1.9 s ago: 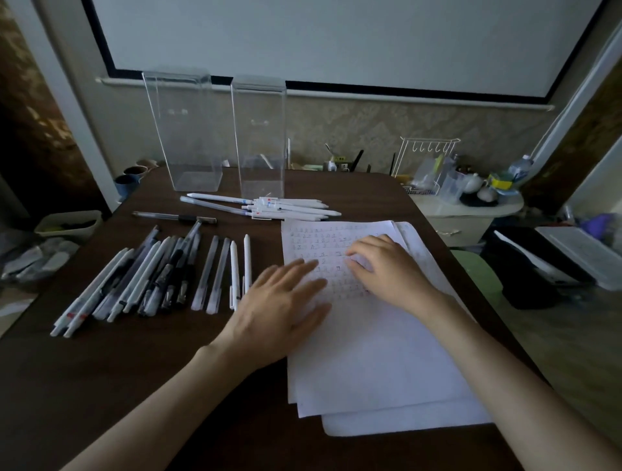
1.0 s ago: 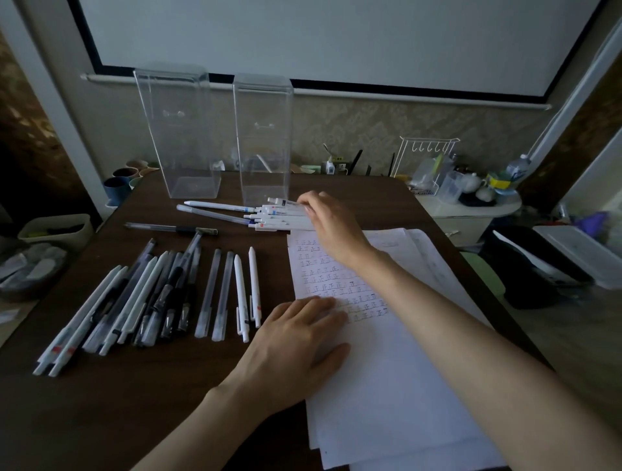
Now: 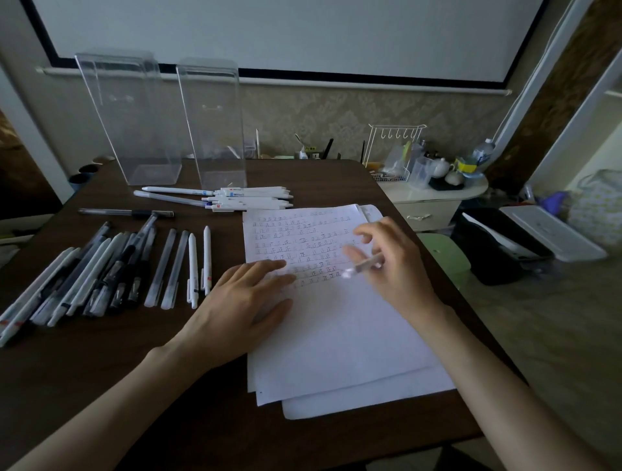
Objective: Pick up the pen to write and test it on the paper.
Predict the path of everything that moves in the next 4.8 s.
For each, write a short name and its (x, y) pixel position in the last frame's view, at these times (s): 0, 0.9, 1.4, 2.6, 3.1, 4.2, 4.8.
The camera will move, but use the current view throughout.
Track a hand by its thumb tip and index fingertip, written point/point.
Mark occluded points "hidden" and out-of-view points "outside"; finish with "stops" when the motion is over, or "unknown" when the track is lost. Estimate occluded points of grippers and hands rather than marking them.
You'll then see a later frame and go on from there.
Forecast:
white click pen with dark label: (369, 262) (406, 238) (407, 236) (376, 258) (353, 268) (219, 246) (223, 255)
white click pen with orange label: hidden hidden hidden hidden hidden (255, 198) (239, 206)
left hand: (290, 304)/(295, 280) (391, 334)/(388, 299) (388, 335)/(386, 302) (387, 307)/(368, 260) (377, 317)/(369, 292) (286, 289)/(275, 269) (273, 288)/(262, 267)
right hand: (346, 242)/(358, 240) (367, 252)/(386, 259) (372, 254)/(391, 256) (361, 245)/(360, 231) (364, 258)/(339, 229) (330, 250)/(323, 237) (255, 204)/(257, 201)

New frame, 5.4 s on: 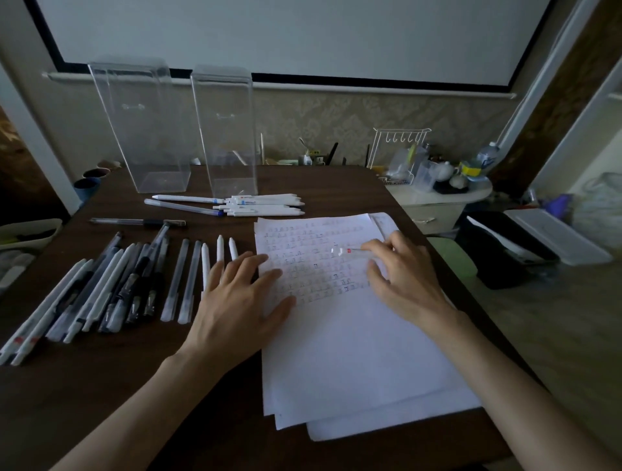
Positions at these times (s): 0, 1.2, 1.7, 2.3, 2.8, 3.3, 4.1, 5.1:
white click pen with orange label: (362, 253) (448, 244) (432, 244) (429, 243) (428, 245) (437, 242) (388, 277) (214, 248)
left hand: (293, 300)/(279, 278) (416, 337)/(416, 297) (409, 339)/(403, 310) (409, 339)/(401, 310) (409, 339)/(402, 310) (405, 334)/(398, 313) (409, 325)/(402, 277) (238, 281)/(232, 245)
right hand: (365, 258)/(363, 255) (414, 219)/(401, 243) (391, 262)/(410, 265) (393, 262)/(411, 265) (390, 263)/(409, 267) (385, 248)/(407, 263) (372, 250)/(368, 234) (275, 214)/(264, 210)

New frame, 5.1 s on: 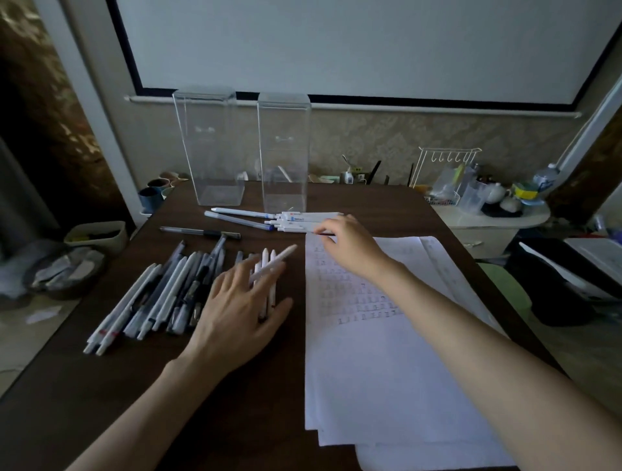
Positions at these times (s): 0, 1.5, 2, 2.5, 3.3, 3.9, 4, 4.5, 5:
white click pen with orange label: (272, 264) (251, 282) stops
white click pen with blue label: (311, 229) (397, 286) (384, 307) (382, 308) (378, 310) (319, 324) (314, 324) (271, 294) (260, 286)
left hand: (291, 297)/(285, 261) (317, 403)/(339, 355) (315, 415)/(342, 361) (315, 411)/(341, 360) (315, 412)/(341, 359) (309, 401)/(322, 320) (309, 399)/(325, 334) (290, 329)/(282, 293) (278, 311)/(270, 274)
right hand: (324, 232)/(314, 228) (388, 251)/(363, 268) (344, 312)/(360, 316) (343, 311)/(359, 320) (339, 316)/(355, 322) (330, 308)/(315, 278) (325, 309)/(312, 279) (319, 315)/(304, 288) (273, 231)/(280, 236)

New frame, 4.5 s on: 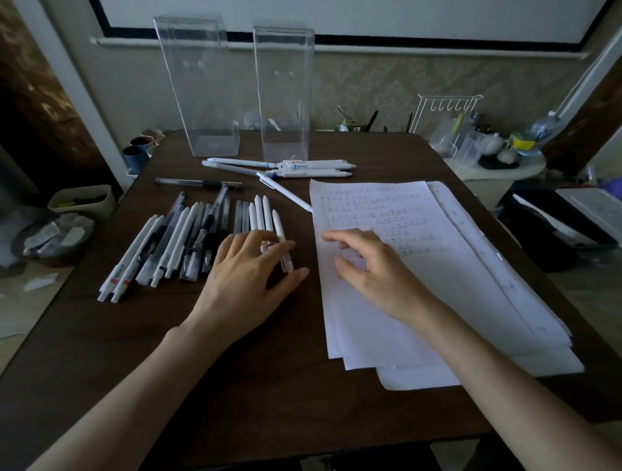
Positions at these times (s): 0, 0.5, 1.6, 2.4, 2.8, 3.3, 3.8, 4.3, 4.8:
white click pen with blue label: (282, 240) (269, 233) stops
white click pen with orange label: (286, 192) (283, 190) (422, 240) (406, 247) (403, 247) (404, 245) (404, 246) (341, 272) (331, 273)
left hand: (307, 270)/(293, 239) (291, 255)/(280, 220) (350, 337)/(362, 309) (352, 348)/(369, 303) (350, 346)/(365, 304) (350, 346)/(365, 303) (350, 345)/(366, 302) (347, 332)/(352, 263) (342, 336)/(346, 298)
right hand: (333, 257)/(316, 232) (277, 179)/(284, 184) (368, 237)/(393, 255) (354, 247)/(368, 255) (359, 253)/(378, 261) (362, 254)/(378, 261) (359, 256)/(380, 265) (355, 253)/(341, 234) (329, 267)/(324, 231)

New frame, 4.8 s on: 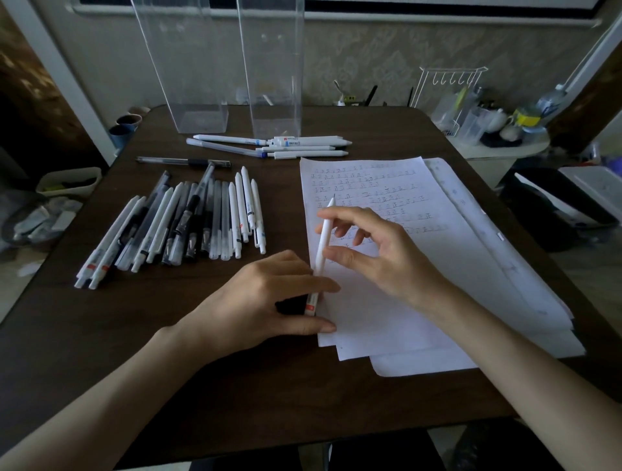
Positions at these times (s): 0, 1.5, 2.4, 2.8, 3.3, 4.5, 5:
white click pen with orange label: (321, 256) (225, 195) (228, 210) stops
white click pen with blue label: (311, 142) (296, 136) (410, 201) (409, 209) (401, 213) (362, 247) (327, 244)
left hand: (333, 322)/(338, 282) (275, 240)/(271, 221) (348, 340)/(365, 293) (348, 338)/(366, 292) (344, 335)/(362, 293) (340, 311)/(340, 241) (329, 290)/(334, 251)
right hand: (321, 250)/(315, 211) (290, 136)/(287, 132) (396, 166)/(367, 193) (358, 229)/(383, 233) (352, 231)/(379, 237) (344, 227)/(334, 210) (328, 232)/(324, 191)

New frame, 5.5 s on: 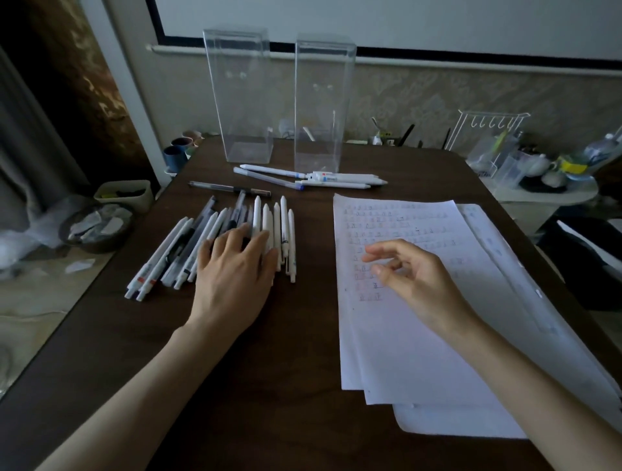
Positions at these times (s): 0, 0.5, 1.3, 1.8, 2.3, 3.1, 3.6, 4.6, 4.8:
white click pen with black label: (334, 185) (328, 183) (342, 181) (414, 253) (421, 265) (427, 259) (444, 264) stops
left hand: (276, 249)/(269, 229) (346, 324)/(363, 288) (347, 321)/(361, 291) (360, 349)/(376, 314) (370, 375)/(392, 334) (392, 365)/(406, 325) (390, 370)/(403, 330) stops
right hand: (369, 265)/(362, 254) (342, 176)/(333, 173) (373, 183)/(351, 172) (414, 263)/(405, 247) (369, 269)/(402, 277) (399, 234)/(384, 248) (394, 268)/(418, 277) stops

